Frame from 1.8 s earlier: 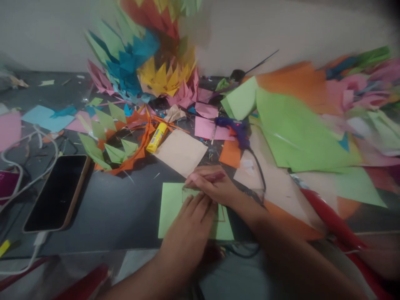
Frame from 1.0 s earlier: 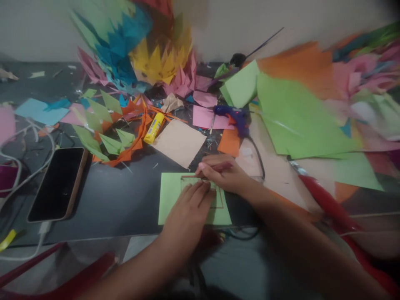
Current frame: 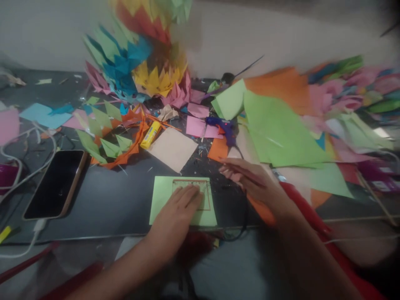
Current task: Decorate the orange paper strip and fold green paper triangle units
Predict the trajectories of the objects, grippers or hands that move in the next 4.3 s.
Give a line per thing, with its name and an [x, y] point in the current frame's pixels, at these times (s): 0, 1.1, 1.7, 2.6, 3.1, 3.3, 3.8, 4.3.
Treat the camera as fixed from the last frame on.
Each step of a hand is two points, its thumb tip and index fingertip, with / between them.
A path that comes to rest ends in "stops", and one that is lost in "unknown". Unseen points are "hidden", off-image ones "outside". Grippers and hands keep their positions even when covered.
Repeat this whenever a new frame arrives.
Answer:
light green paper with red rectangle: [183, 201] [182, 199] [180, 199] [180, 199] [180, 199] [180, 199] [179, 199] [176, 207]
dark red pen: [242, 172] [233, 192] [231, 188] [195, 181] [191, 187] [202, 183] [224, 173] [198, 199]
clear plastic ruler: [193, 185] [204, 186] [191, 189] [189, 191] [189, 192] [190, 192] [190, 192] hidden
left hand: [178, 210]/[203, 195] [178, 224]/[192, 230] [186, 210]/[196, 194] [187, 210]/[194, 196] [186, 210]/[193, 199] [188, 211]/[195, 196] [189, 214]/[195, 193] [127, 230]/[161, 175]
right hand: [232, 175]/[221, 164] [218, 191]/[215, 181] [217, 192]/[213, 179] [180, 177]/[178, 189] [178, 184]/[181, 196] [188, 179]/[189, 192] [213, 164]/[207, 179] [183, 203]/[188, 211]

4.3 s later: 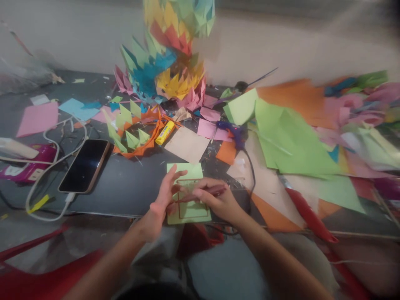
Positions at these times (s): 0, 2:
dark red pen: [205, 193] [200, 139]
left hand: [148, 202]/[174, 166] [172, 176]/[170, 170]
right hand: [194, 191]/[196, 200] [277, 239]/[261, 221]

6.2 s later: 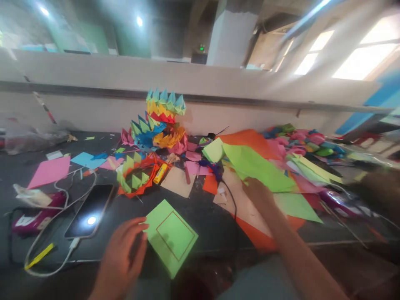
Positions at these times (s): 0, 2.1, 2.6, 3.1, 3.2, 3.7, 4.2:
light green paper with red rectangle: [171, 236] [168, 224] [170, 221] [161, 194] [154, 189] [151, 195] [145, 192]
scissors with yellow and red handles: hidden hidden hidden [260, 197] [233, 225] [204, 244] [202, 252]
left hand: [142, 239]/[143, 226] [154, 212]/[148, 200] [161, 206]/[155, 204] [148, 193]/[148, 188] [139, 194]/[136, 187] [134, 204]/[127, 198] [130, 201]/[124, 199]

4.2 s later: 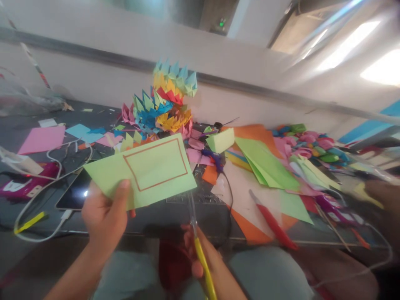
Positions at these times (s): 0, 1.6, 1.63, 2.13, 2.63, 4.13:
light green paper with red rectangle: [145, 172] [156, 188] [156, 188] [157, 191] [159, 194] [160, 207]
scissors with yellow and red handles: [196, 237] [198, 239] [198, 239] [197, 237] [196, 234] [199, 251]
left hand: [128, 180]/[122, 177] [146, 194]/[135, 184] [146, 194]/[135, 185] [148, 195]/[136, 183] [151, 197]/[141, 187] [149, 207]/[140, 196]
right hand: [189, 221]/[179, 229] [194, 228]/[184, 238] [194, 230]/[185, 239] [189, 235]/[183, 237] [186, 235]/[181, 234] [188, 243]/[183, 241]

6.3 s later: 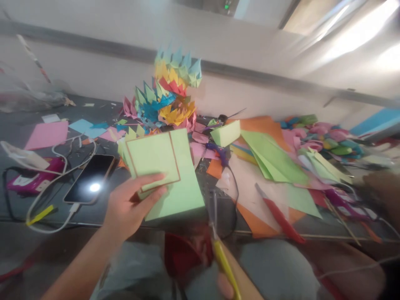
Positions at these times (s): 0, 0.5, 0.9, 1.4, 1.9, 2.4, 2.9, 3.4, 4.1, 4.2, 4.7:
light green paper with red rectangle: [162, 172] [157, 166] [168, 174] [173, 180] [176, 183] [179, 187] [181, 197] [183, 203] [180, 214] [181, 215] [186, 220]
scissors with yellow and red handles: hidden [195, 243] [195, 238] [197, 232] [197, 228] [199, 225] [202, 228] [203, 232] [204, 240] stops
left hand: [162, 188]/[160, 177] [168, 190]/[158, 171] [171, 200]/[167, 177] [175, 209]/[174, 184] [177, 211]/[177, 186] [178, 215]/[180, 191] [181, 224]/[185, 200] [183, 231]/[189, 208] [179, 244]/[186, 214] [180, 246]/[189, 216] [183, 250]/[192, 222]

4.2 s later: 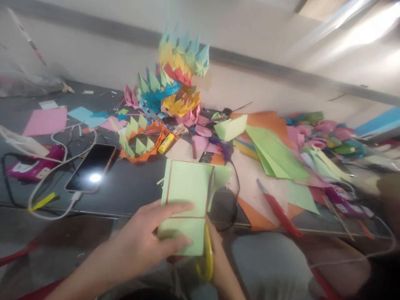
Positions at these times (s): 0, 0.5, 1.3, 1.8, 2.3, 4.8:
light green paper with red rectangle: [185, 207] [189, 212] [175, 197] [175, 196] [177, 199] [176, 203]
scissors with yellow and red handles: [206, 232] [208, 234] [200, 232] [197, 236] [199, 234] [198, 229]
left hand: [184, 237]/[193, 208] [187, 240]/[196, 214] [176, 211]/[180, 193] [175, 211]/[179, 192] [178, 215]/[181, 196] [176, 214]/[179, 197]
right hand: [188, 229]/[183, 211] [192, 224]/[185, 210] [199, 259]/[176, 214] [181, 237]/[177, 228] [180, 236]/[176, 230] [177, 237]/[176, 226]

